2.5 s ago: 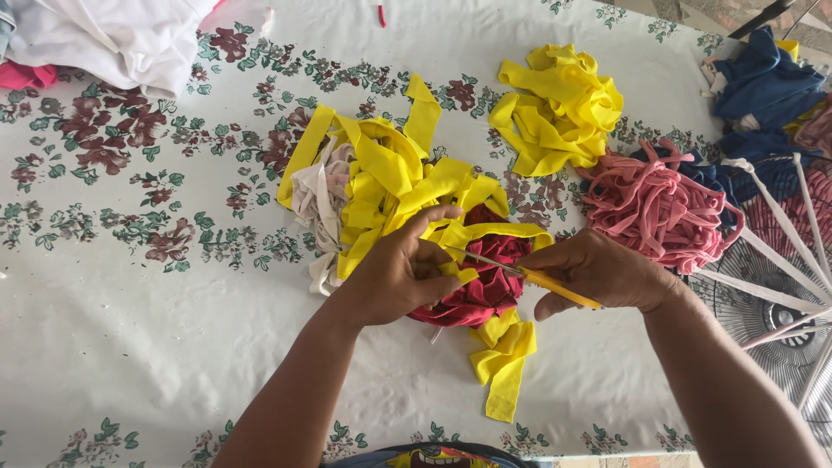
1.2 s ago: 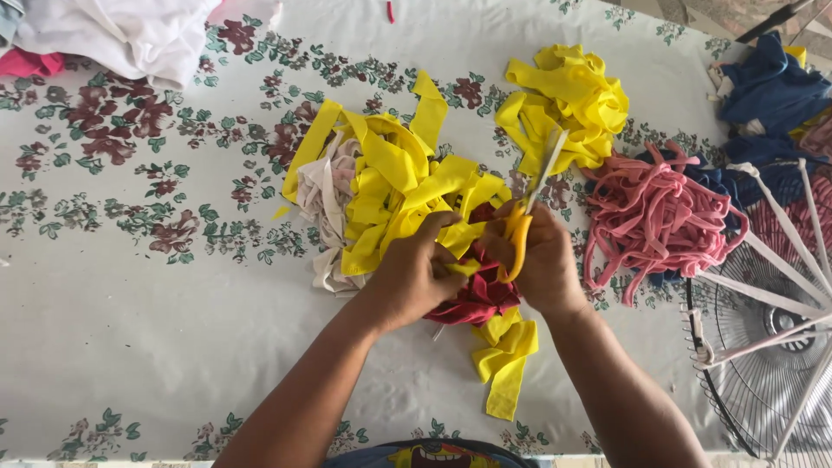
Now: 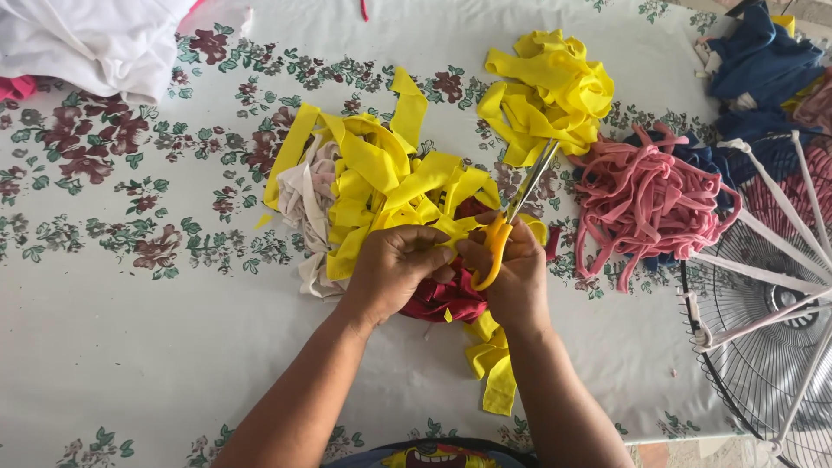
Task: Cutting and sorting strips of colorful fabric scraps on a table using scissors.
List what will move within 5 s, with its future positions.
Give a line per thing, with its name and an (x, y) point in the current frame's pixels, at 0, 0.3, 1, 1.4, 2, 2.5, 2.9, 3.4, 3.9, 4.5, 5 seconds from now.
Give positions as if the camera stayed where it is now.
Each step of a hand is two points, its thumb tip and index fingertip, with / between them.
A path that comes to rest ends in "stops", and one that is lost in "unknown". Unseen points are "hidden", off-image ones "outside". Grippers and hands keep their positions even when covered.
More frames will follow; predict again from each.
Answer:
yellow-handled scissors: (504, 224) (506, 240) (515, 234) (527, 258) (501, 248) (492, 248) (495, 251) (522, 239) (472, 238) (491, 211) (478, 228)
long yellow fabric strip: (455, 238) (456, 241) (452, 247) (448, 254) (448, 256) (446, 256) (446, 257) (431, 255) (437, 252) (446, 241) (442, 244)
left hand: (446, 257)/(446, 244) (444, 253)/(445, 247) (446, 262)/(446, 252) (439, 261)/(442, 249) (449, 264)/(449, 257) (450, 267)/(450, 260) (451, 267)/(453, 259) (432, 247)/(436, 248) (442, 240)/(440, 235) (443, 244)/(442, 238) (444, 238)/(446, 239)
right hand: (458, 248)/(480, 221) (459, 255)/(487, 218) (465, 266)/(472, 210) (553, 301)/(520, 251) (533, 279)/(502, 236) (526, 280)/(494, 241) (524, 286)/(498, 247) (560, 254)/(533, 235) (445, 248)/(456, 208) (449, 239)/(467, 207) (452, 256)/(469, 215)

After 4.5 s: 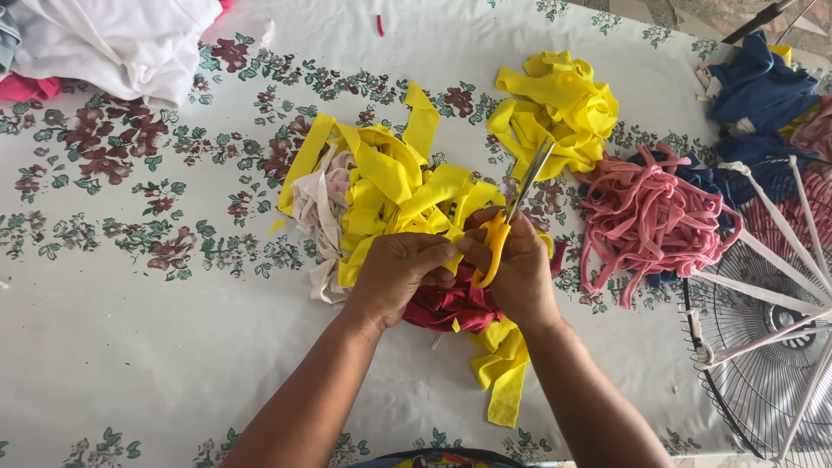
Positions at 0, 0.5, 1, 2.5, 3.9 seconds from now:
yellow-handled scissors: (503, 221) (489, 237) (510, 232) (498, 210) (498, 210)
long yellow fabric strip: (455, 250) (451, 253) (469, 241) (439, 255) (532, 238)
wide yellow fabric strip: hidden hidden hidden (444, 188) (250, 278)
left hand: (451, 252)/(450, 247) (453, 247)/(454, 248) (470, 284)/(470, 288) (357, 208)/(358, 217) (362, 203)/(360, 214)
right hand: (458, 248)/(476, 217) (460, 265)/(478, 225) (479, 261)/(497, 224) (523, 168)/(530, 131) (521, 237)/(532, 217)

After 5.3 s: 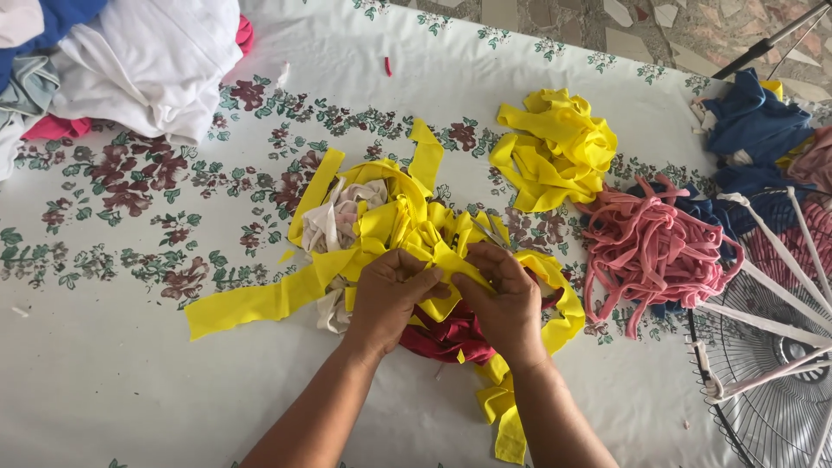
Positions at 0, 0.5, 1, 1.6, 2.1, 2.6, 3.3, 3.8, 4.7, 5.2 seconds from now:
yellow-handled scissors: (501, 239) (501, 239) (501, 239) (501, 239) (501, 239) (501, 239) (535, 267) (559, 266) (534, 315) (529, 327)
long yellow fabric strip: (562, 292) (569, 294) (574, 295) (572, 297) (574, 302) (570, 303) (527, 317) (475, 344) stops
wide yellow fabric strip: (273, 299) (280, 295) (285, 297) (286, 291) (288, 294) stops
left hand: (440, 272)/(431, 274) (439, 271)/(425, 274) (447, 274)/(431, 275) (449, 290)/(434, 287) (467, 291)/(453, 289) (448, 297)/(435, 295) (450, 308)/(442, 304) (460, 318)/(452, 311) (467, 309)/(456, 302) (463, 307)/(448, 300)
right hand: (456, 280)/(473, 249) (461, 273)/(460, 251) (470, 275)/(464, 249) (459, 296)/(461, 282) (471, 281)/(480, 286) (471, 288)/(475, 291) (544, 284)/(537, 264) (523, 317)/(516, 250) (526, 360)/(497, 309) (530, 382)/(503, 310)

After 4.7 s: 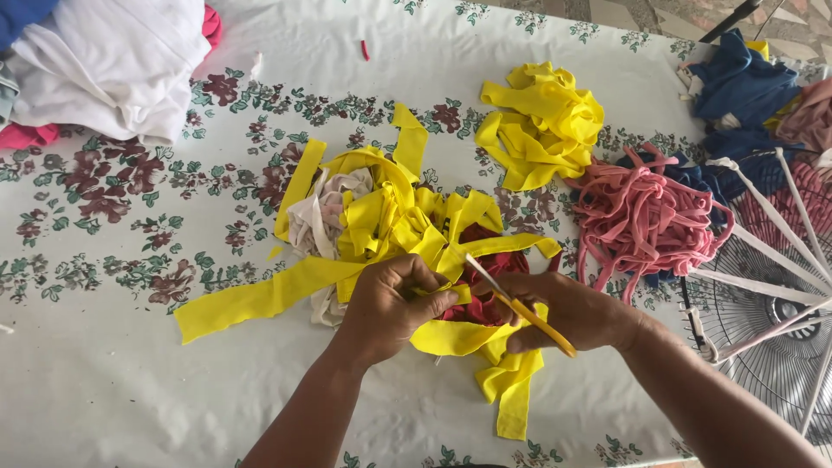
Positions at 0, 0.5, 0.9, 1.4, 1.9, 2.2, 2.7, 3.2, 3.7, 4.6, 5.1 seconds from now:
yellow-handled scissors: (514, 304) (509, 316) (514, 313) (517, 314) (521, 317) (512, 314) (505, 311) (495, 303) (503, 311) (496, 248) (471, 290)
long yellow fabric strip: (462, 338) (460, 338) (458, 339) (458, 339) (458, 338) (456, 340) (456, 338) (454, 337) (456, 338) (452, 340) (442, 343)
left hand: (449, 302)/(438, 296) (445, 300)/(430, 294) (444, 301)/(430, 293) (442, 292)/(429, 287) (436, 292)/(424, 288) (437, 295)/(425, 291) (440, 293)/(428, 286) (444, 296)/(429, 289) (441, 294)/(428, 288) (439, 287)/(423, 285) (433, 278)/(421, 281)
right hand: (509, 349)/(480, 300) (515, 371)/(485, 300) (520, 366)/(496, 305) (521, 358)/(499, 305) (528, 361)/(505, 309) (512, 365)/(490, 306) (500, 364)/(471, 288) (497, 362)/(471, 289) (508, 358)/(488, 306) (452, 289)/(461, 246) (446, 284)/(465, 242)

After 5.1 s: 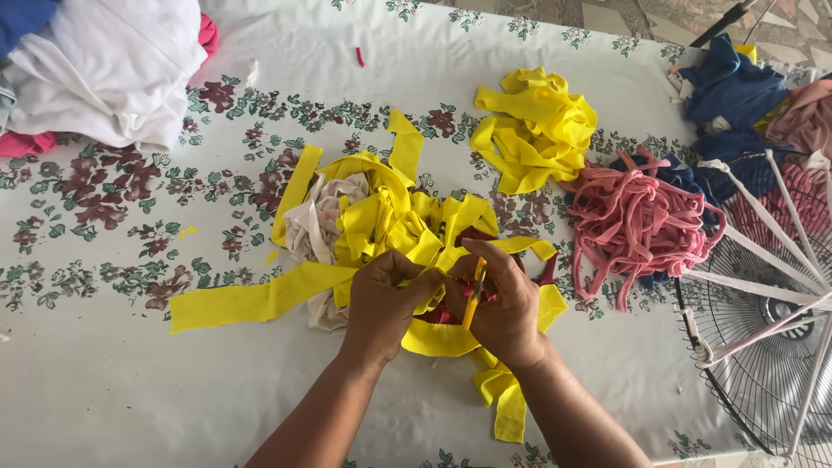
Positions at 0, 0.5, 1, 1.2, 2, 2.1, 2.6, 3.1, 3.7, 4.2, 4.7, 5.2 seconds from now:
yellow-handled scissors: (474, 286) (462, 305) (491, 260) (488, 259) (492, 249) (490, 242) (522, 287) (542, 286) (541, 296) (518, 291) (514, 291) (521, 281)
long yellow fabric strip: (445, 341) (433, 336) (450, 339) (452, 339) (455, 340) stops
left hand: (435, 277)/(423, 280) (431, 274)/(420, 277) (435, 280)/(422, 280) (438, 281)/(425, 280) (446, 288)/(436, 283) (447, 289)/(438, 284) (450, 294)/(434, 296) (450, 301)/(430, 304) (451, 303)/(435, 305) (454, 305)/(442, 307) (454, 304)/(442, 303) (445, 292)/(429, 299)
right hand: (449, 282)/(468, 240) (450, 280)/(468, 247) (453, 290)/(464, 230) (455, 288)/(466, 221) (464, 290)/(465, 223) (468, 286)/(459, 230) (553, 339)/(506, 277) (583, 316)/(550, 291) (583, 320)/(554, 298) (544, 329)/(533, 289) (538, 330)/(535, 294) (551, 299)/(523, 275)

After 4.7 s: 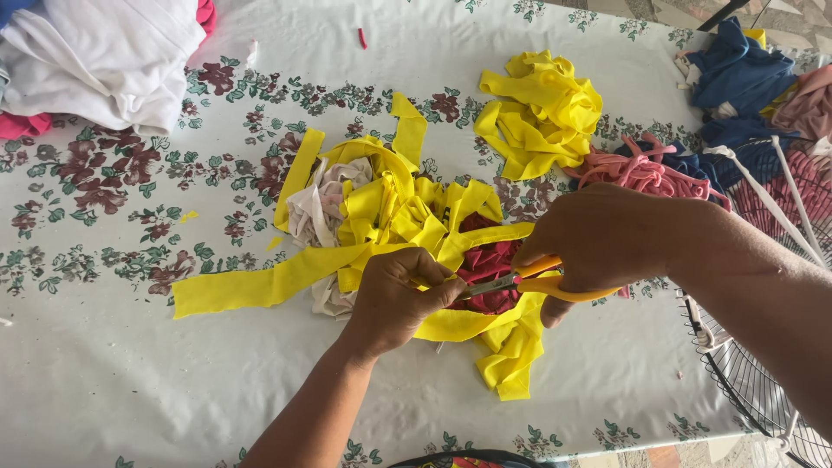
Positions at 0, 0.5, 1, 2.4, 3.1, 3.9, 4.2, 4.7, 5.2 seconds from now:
yellow-handled scissors: (520, 278) (526, 269) (510, 209) stops
long yellow fabric strip: (465, 325) (464, 328) (455, 322) (442, 319) (456, 313) (457, 320) (457, 317) (455, 319) (450, 325)
left hand: (458, 291)/(447, 290) (450, 279)/(433, 286) (435, 262)/(423, 266) (443, 259)/(425, 272) (440, 252)/(444, 254) (446, 269)/(456, 271) (457, 269)/(462, 272) (448, 259)/(458, 256) (441, 266)/(445, 274)
right hand: (544, 318)/(541, 281) (556, 287)/(528, 263) (472, 269)/(478, 240) (465, 259)/(458, 257) (470, 257)/(472, 255) (455, 277)/(458, 253) (461, 270)/(464, 265) (465, 268)/(463, 259) (458, 282)/(454, 277)

